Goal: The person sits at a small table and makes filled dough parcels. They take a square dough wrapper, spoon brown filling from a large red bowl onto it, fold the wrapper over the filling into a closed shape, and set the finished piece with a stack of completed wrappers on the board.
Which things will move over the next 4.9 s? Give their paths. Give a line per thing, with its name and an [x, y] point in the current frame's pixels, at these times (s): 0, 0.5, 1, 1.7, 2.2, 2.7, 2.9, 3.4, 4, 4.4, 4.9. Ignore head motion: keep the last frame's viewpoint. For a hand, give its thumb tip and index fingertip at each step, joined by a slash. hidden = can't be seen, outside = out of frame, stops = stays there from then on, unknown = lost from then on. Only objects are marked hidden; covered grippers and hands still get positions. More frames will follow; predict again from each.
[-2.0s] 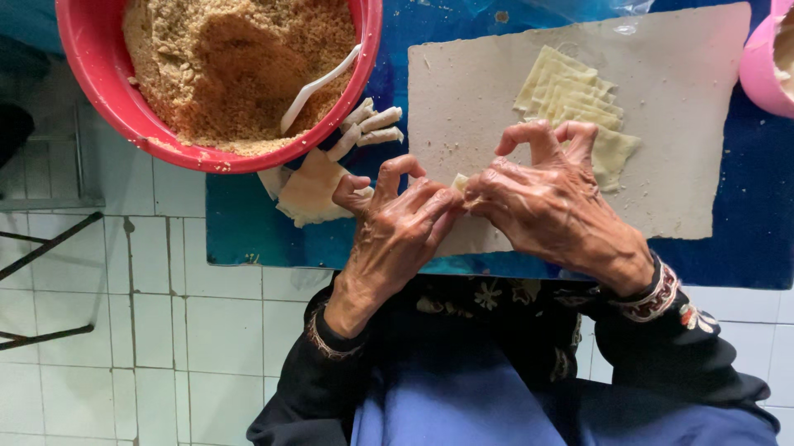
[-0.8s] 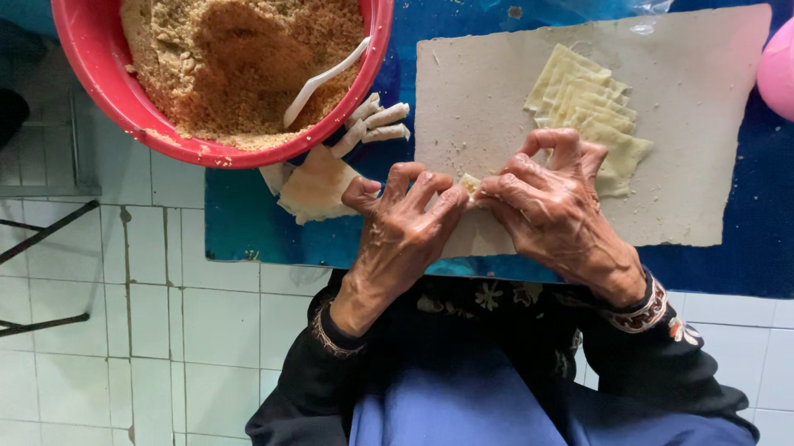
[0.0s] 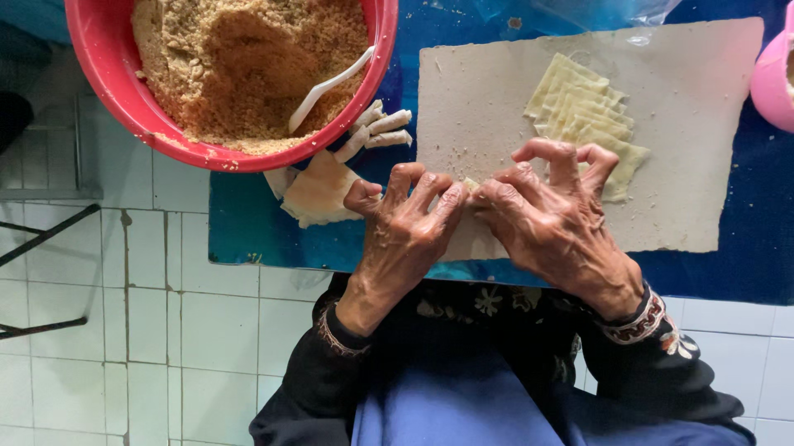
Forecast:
square dough wrapper: [470, 188] [472, 182] [456, 170] [447, 155] [442, 141] [360, 119] hidden hidden hidden hidden hidden
bunch of rolled dough parcels: [380, 128] [380, 128] [380, 128] [380, 128] [380, 128] [380, 128] [380, 128] [356, 133] [374, 264] [383, 334] [335, 249]
left hand: [458, 203]/[461, 188] [454, 197]/[460, 182] [411, 184]/[419, 148] [390, 180]/[364, 152] [374, 178]/[347, 153] [334, 193]/[297, 175] [335, 188]/[303, 175] [335, 193]/[289, 187] [317, 277]/[296, 271] [317, 252]/[295, 239] [358, 252]/[322, 209]
right hand: [483, 208]/[481, 193] [491, 186]/[482, 180] [451, 209]/[476, 151] [452, 163]/[450, 146] [456, 151]/[454, 137] [376, 140]/[350, 101] [367, 165]/[351, 67] [345, 174]/[327, 106] [356, 129]/[359, 103] [356, 344]/[359, 345] [288, 222]/[281, 229]

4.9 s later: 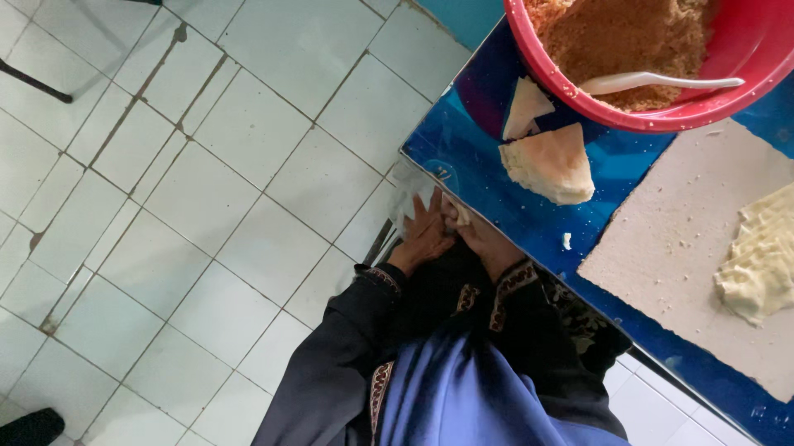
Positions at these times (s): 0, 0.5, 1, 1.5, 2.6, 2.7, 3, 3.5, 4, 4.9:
square dough wrapper: hidden hidden hidden hidden [739, 299] [730, 296] [742, 299] [745, 297] outside [659, 275]
left hand: [468, 229]/[462, 173] [461, 233]/[454, 216] [444, 232]/[452, 208] [448, 221]/[453, 214] [724, 333]/[774, 331] [721, 322]/[768, 319] [715, 317]/[758, 313] [715, 316]/[758, 311] [712, 313]/[753, 308] [635, 281]/[657, 270]
right hand: [462, 172]/[445, 172] [474, 146]/[455, 138] [465, 150]/[452, 142] [487, 153]/[474, 143] [750, 335]/[773, 327] [758, 328]/[779, 322] [760, 329]/[783, 328] [771, 330]/outside outside [685, 313]/[701, 313]

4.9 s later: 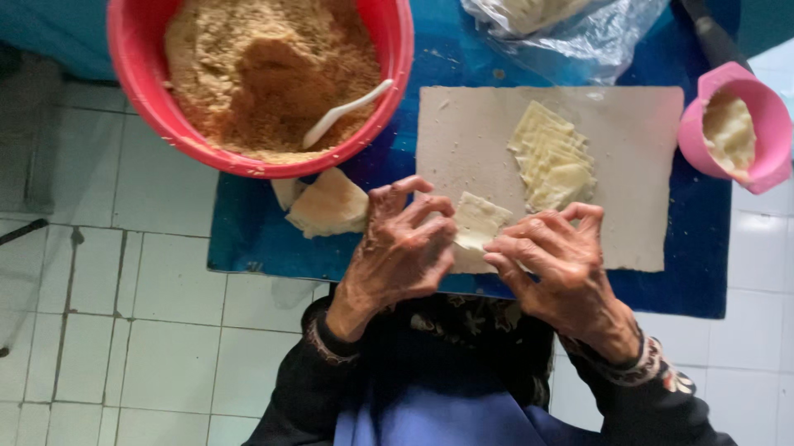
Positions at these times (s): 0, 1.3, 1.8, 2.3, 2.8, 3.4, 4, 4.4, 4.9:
white plastic spoon: [344, 109] [289, 98] [403, 112] [515, 217] [501, 216] [511, 223] [340, 80] [322, 115] [322, 115]
left hand: [448, 250]/[451, 233] [436, 236]/[435, 202] [438, 244]/[433, 221] [455, 262]/[445, 227] [455, 253]/[449, 224] [453, 253]/[446, 224] [450, 249]/[443, 224] [445, 252]/[437, 225] [454, 254]/[447, 237]
right hand: [487, 257]/[491, 251] [280, 82]/[302, 93] [420, 97]/[415, 99] [539, 215]/[537, 210] [524, 225]/[532, 214] [538, 234]/[538, 223] [380, 89]/[367, 77] [496, 177]/[494, 166] [510, 222]/[518, 216]

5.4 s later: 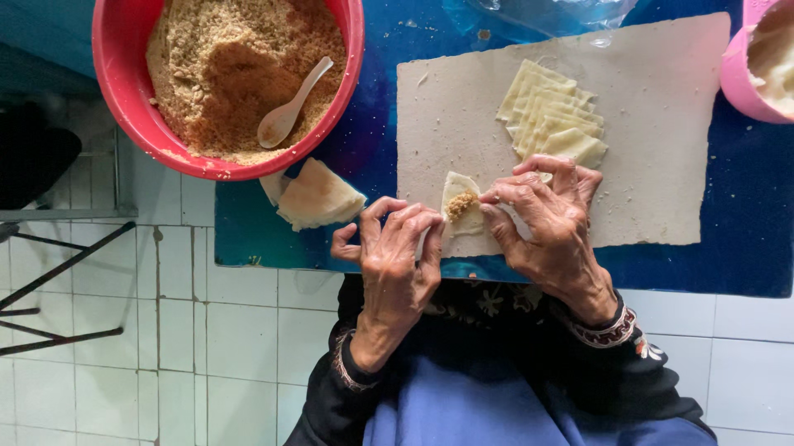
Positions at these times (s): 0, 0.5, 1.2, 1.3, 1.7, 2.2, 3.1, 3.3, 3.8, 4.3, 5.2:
square dough wrapper: [462, 206] [460, 201] [456, 194] [457, 195] [456, 188] [457, 186] [457, 186] [457, 186] stops
left hand: [440, 226]/[439, 218] [449, 220]/[453, 216] [446, 212]/[446, 206] [450, 216]/[445, 206] [444, 201]/[440, 197] [450, 204]/[448, 194] [447, 208]/[447, 196] [447, 207]/[447, 195] [448, 206]/[447, 187] [445, 202]/[444, 189] [441, 197]/[442, 185]
right hand: [483, 210]/[487, 197] [480, 217]/[479, 199] [476, 221]/[459, 206] [481, 213]/[464, 203] [470, 200]/[461, 179] [473, 197]/[462, 187] [467, 203]/[463, 187] [468, 200]/[465, 185] [470, 200]/[462, 188] [475, 200]/[466, 188] [465, 198]/[464, 185]

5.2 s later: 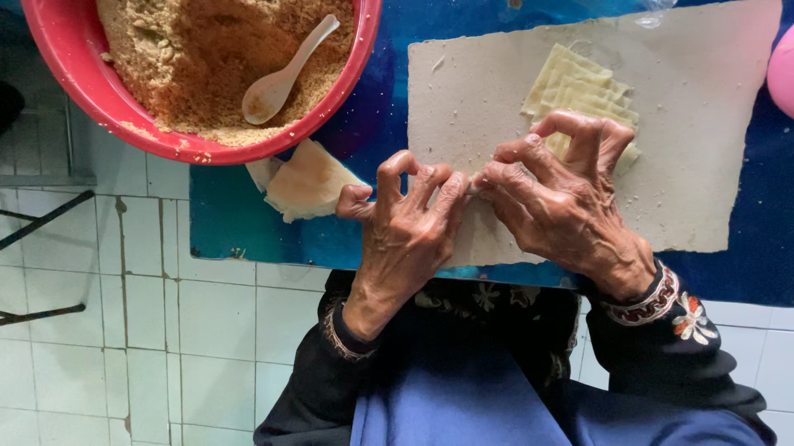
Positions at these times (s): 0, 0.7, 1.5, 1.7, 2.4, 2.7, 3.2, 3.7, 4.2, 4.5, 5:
white plastic spoon: [287, 76] [287, 76] [287, 76] [287, 76] [287, 76] [287, 76] [287, 76] [287, 76] [287, 76] [274, 52] [219, 51]
square dough wrapper: [473, 186] [465, 175] [460, 132] [414, 125] [344, 142] stops
square dough wrapper: hidden hidden hidden hidden [574, 162] [570, 159] [625, 87] [478, 196] [479, 205] stops
left hand: [456, 193]/[460, 179] [446, 195]/[436, 144] [401, 189]/[393, 134] [393, 187]/[367, 148] [433, 190]/[407, 159] [493, 227]/[501, 188] [538, 227]/[554, 178] [455, 226]/[444, 212] [432, 212]/[431, 201] [423, 217]/[414, 202] [410, 215]/[403, 199]
right hand: [481, 193]/[483, 180] [451, 214]/[464, 155] [466, 155]/[463, 139] [410, 134]/[413, 123] [578, 182]/[590, 166] [605, 162]/[618, 145] [669, 86]/[664, 73] [475, 236]/[468, 217] [378, 79]/[365, 60] [306, 24]/[305, 1] [214, 43]/[244, 48]

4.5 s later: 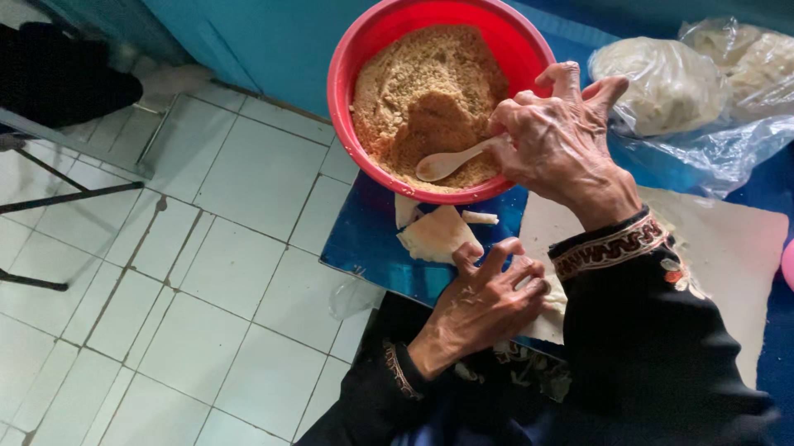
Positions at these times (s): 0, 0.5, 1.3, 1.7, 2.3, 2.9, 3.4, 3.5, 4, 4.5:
white plastic spoon: [462, 156] [443, 147] [484, 147] [619, 289] [603, 320] [598, 321] [600, 325] [607, 328] [603, 203] [475, 181]
left hand: [539, 303]/[536, 289] [531, 298]/[528, 284] [538, 300]/[539, 273] [539, 319]/[544, 296] [544, 349]/[558, 323] [544, 350]/[559, 322] [545, 351]/[559, 322] [544, 350]/[559, 322] [536, 324]/[539, 297] [532, 312]/[530, 295]
right hand: [498, 149]/[501, 136] [449, 143]/[460, 151] [512, 137]/[505, 136] [649, 292]/[641, 285] [628, 335]/[634, 326] [639, 350]/[633, 333] [636, 356]/[634, 341] [638, 347]/[640, 336] [659, 231]/[647, 219] [585, 272]/[587, 258]

